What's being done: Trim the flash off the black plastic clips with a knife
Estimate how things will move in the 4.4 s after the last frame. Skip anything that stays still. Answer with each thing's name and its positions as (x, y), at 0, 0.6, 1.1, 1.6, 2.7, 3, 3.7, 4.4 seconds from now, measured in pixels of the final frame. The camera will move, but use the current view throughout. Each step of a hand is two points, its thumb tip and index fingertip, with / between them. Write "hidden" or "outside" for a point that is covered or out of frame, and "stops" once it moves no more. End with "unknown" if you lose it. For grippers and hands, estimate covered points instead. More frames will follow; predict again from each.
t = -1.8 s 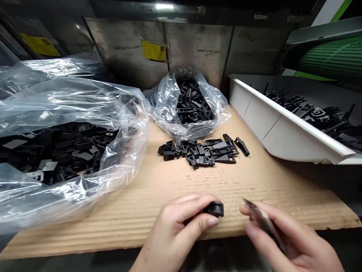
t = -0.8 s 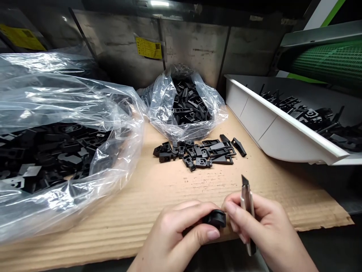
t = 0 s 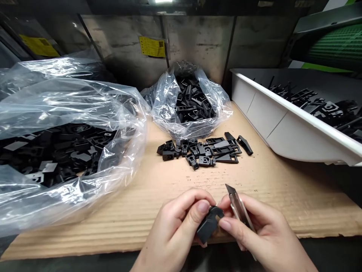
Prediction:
utility knife: (240, 213) (244, 209) (244, 212) (271, 224) (284, 221) (287, 225) (279, 225) (287, 247)
black clip with rounded end: (209, 224) (213, 218) (208, 207) (221, 223) (223, 229) (223, 229) (222, 228) (222, 226)
left hand: (213, 203)/(218, 214) (227, 237)/(222, 202) (211, 214)/(216, 197) (217, 215)/(226, 228) (221, 218)/(219, 241) (220, 220)/(220, 243) (220, 217)/(223, 239) (218, 211)/(227, 229)
right hand: (219, 218)/(214, 215) (223, 213)/(218, 209) (225, 216)/(220, 214) (267, 237)/(243, 218) (249, 230)/(238, 216) (253, 235)/(243, 223) (251, 238)/(239, 220) (250, 233)/(240, 219)

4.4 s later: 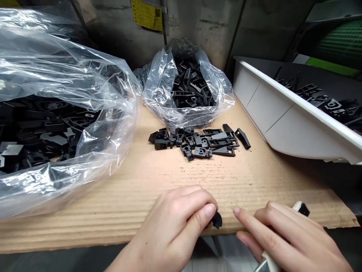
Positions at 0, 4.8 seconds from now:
utility knife: (280, 242) (197, 127)
right hand: (243, 227)/(233, 212) (188, 136)/(183, 133)

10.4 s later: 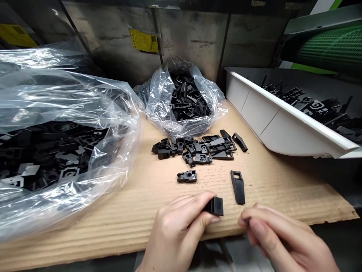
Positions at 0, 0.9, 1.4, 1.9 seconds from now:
black clip with square end: (215, 206) (216, 213) stops
left hand: (212, 212)/(220, 200) (212, 215)/(221, 205) (216, 221)/(228, 217) (223, 233)/(231, 232)

